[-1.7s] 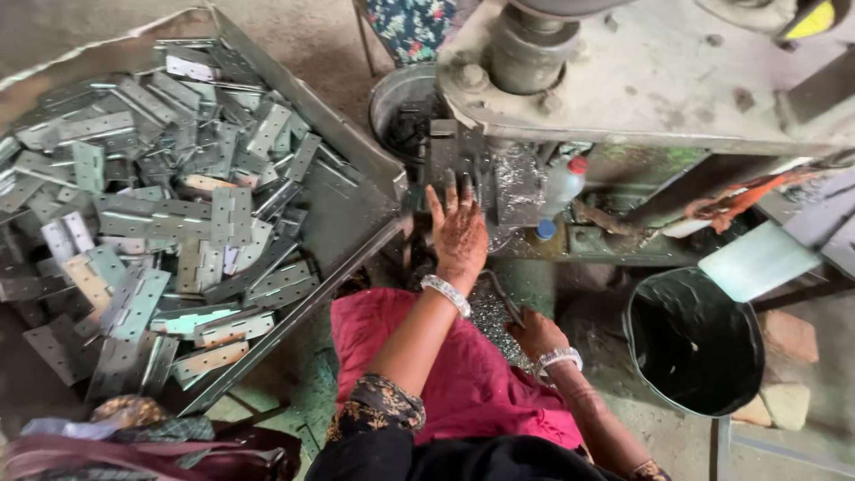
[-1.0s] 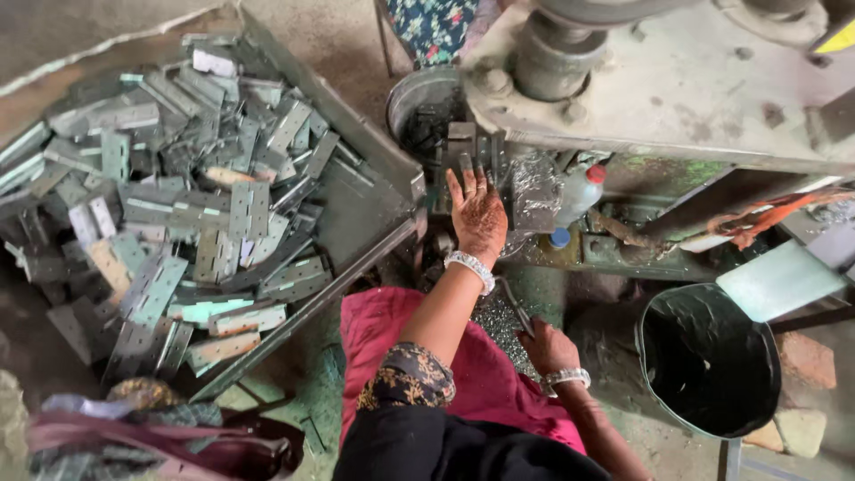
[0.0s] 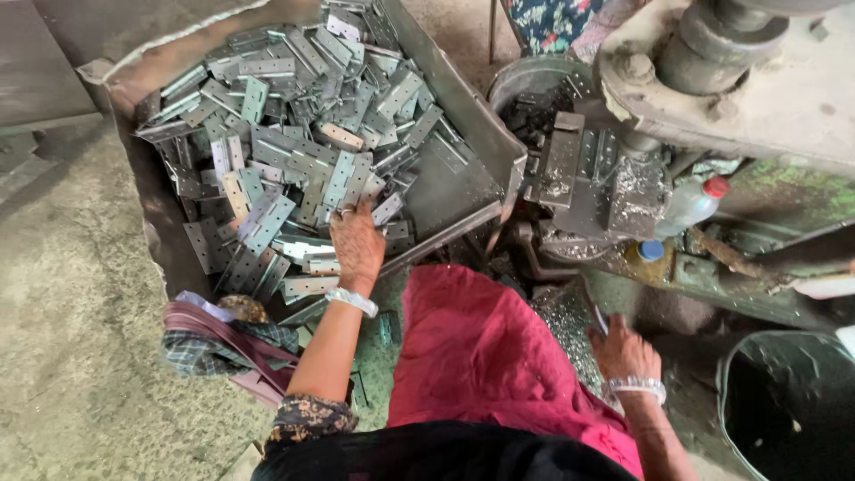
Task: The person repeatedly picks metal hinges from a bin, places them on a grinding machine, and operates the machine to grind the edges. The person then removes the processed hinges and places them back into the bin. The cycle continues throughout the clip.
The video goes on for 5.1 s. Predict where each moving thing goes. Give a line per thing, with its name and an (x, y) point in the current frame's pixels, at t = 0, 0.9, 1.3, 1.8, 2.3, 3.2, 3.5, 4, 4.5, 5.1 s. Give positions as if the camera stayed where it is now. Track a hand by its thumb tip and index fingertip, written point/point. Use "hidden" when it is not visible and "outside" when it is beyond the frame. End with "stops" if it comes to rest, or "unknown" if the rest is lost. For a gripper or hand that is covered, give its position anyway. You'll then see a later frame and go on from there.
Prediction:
bent metal lever handle: (592, 302) (607, 293) (589, 317) (587, 312) (592, 303) (604, 295) (595, 293) (589, 315) (592, 303) (588, 316)
steel hinge: (383, 211) (582, 204) (588, 184) (586, 173) (589, 158) (599, 188) (576, 215) (588, 192) (588, 178) (588, 165)
left hand: (371, 231)/(366, 208) (606, 242)/(589, 220) (596, 224)/(582, 194) (587, 216)/(583, 196) (586, 206)/(581, 190) (614, 210)/(605, 203) (590, 243)/(574, 219) (592, 225)/(580, 204) (589, 220)/(580, 208) (587, 206)/(584, 184)
right hand: (591, 326)/(616, 320) (615, 309)/(632, 298) (586, 332)/(605, 339) (583, 330)/(604, 337) (586, 330)/(608, 334) (602, 310)/(625, 291) (586, 308)/(614, 295) (585, 330)/(605, 337) stops

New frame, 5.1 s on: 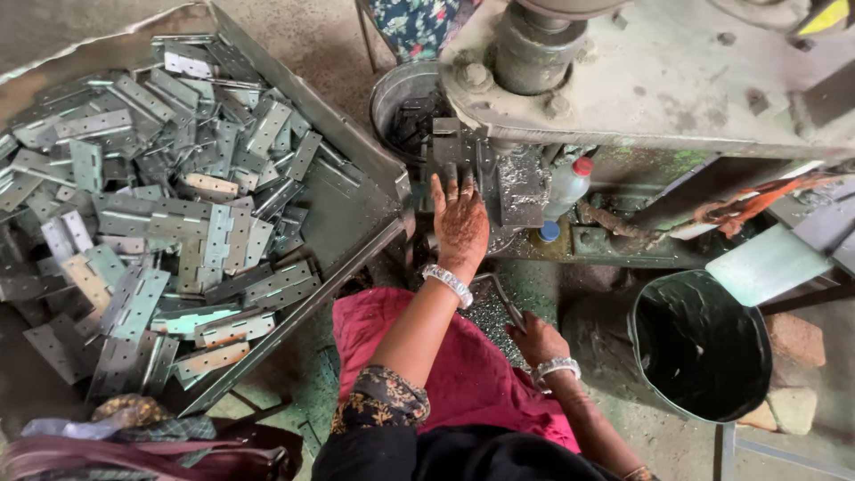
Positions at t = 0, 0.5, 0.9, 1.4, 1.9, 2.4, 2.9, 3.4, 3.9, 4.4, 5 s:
bent metal lever handle: (508, 302) (511, 303) (511, 286) (505, 276) (507, 282) (508, 288) (509, 293) (509, 300) (506, 292) (508, 290) (506, 304)
steel hinge: hidden hidden hidden (283, 236) (467, 267) (486, 245) (470, 207) (467, 189) (470, 179) (469, 160) (469, 151)
left hand: (479, 201)/(472, 181) (468, 205)/(465, 185) (289, 275)/(290, 246) (299, 240)/(303, 240) (481, 265)/(472, 258) (485, 226)/(477, 229) (488, 238)/(472, 214) (480, 220)/(470, 204) (485, 216)/(474, 197) (479, 201)/(472, 184) (477, 190)/(472, 170)
right hand: (505, 317)/(524, 317) (508, 325)/(524, 323) (512, 299)/(528, 288) (501, 289)/(511, 261) (472, 284)/(470, 282) (501, 240)/(487, 230) (516, 316)/(528, 291) (507, 317)/(526, 317) (508, 315)/(528, 315) (506, 318)/(525, 318) (507, 326)/(524, 323)

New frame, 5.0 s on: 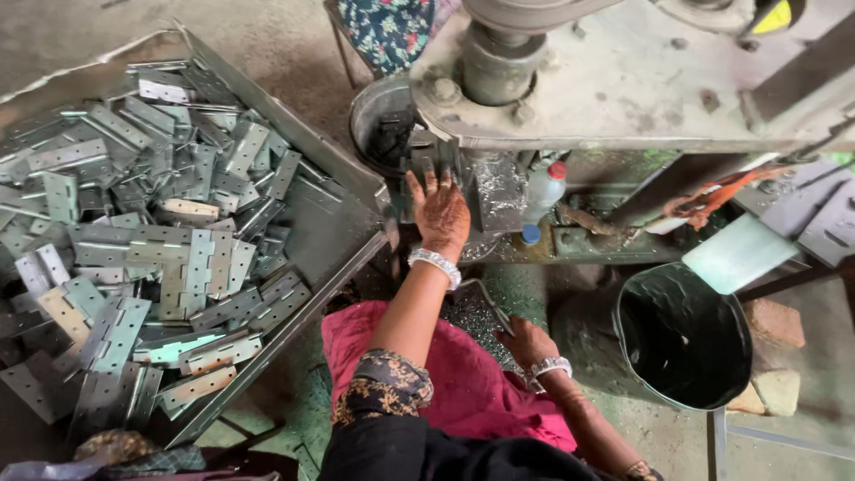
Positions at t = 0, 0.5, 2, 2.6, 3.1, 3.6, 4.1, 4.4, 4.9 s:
bent metal lever handle: (494, 309) (493, 284) (496, 293) (494, 304) (499, 296) (499, 296) (497, 286) stops
steel hinge: (448, 162) (463, 179) (460, 186) (455, 184) (451, 163) hidden hidden hidden hidden
steel hinge: hidden hidden hidden hidden hidden hidden hidden (293, 263) (466, 216)
left hand: (458, 199)/(452, 180) (482, 216)/(476, 195) (468, 218)/(456, 207) (465, 218)/(456, 196) (460, 209)/(451, 190) (384, 253)/(384, 245) (302, 278)/(304, 270) (286, 262)/(278, 234) (477, 249)/(469, 222)
right hand: (496, 331)/(513, 327) (493, 299)/(509, 285) (495, 319)/(509, 318) (495, 320)/(511, 321) (494, 321)/(513, 317) (512, 302)/(526, 284) (510, 278)/(520, 269) (509, 283)/(520, 272) (496, 304)/(513, 283)

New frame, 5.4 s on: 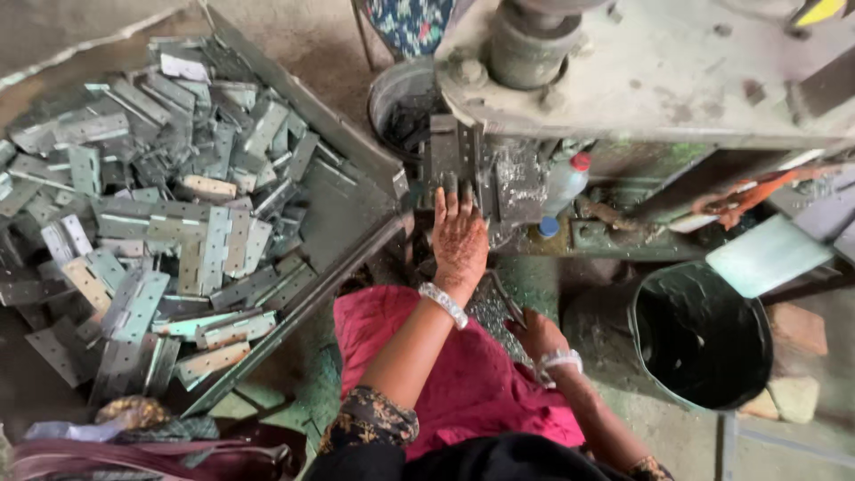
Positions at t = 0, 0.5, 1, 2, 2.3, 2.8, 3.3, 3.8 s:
bent metal lever handle: (506, 298) (512, 291) (510, 294) (509, 290) (507, 292) (506, 295) (504, 270) (503, 269)
steel hinge: (469, 186) (471, 162) (476, 166) (469, 146) (470, 144) (469, 147) (489, 200) (471, 205)
left hand: (486, 219)/(474, 203) (476, 211)/(470, 193) (477, 206)/(468, 181) (474, 182)/(468, 167) (471, 179)/(467, 163) (474, 181)/(468, 162) (492, 223)/(482, 193) (482, 226)/(473, 218)
right hand: (506, 314)/(523, 312) (512, 318)/(534, 313) (511, 315)/(525, 315) (512, 310)/(528, 298) (510, 310)/(524, 305) (506, 314)/(522, 306) (527, 294)/(528, 270) (518, 292)/(527, 263)

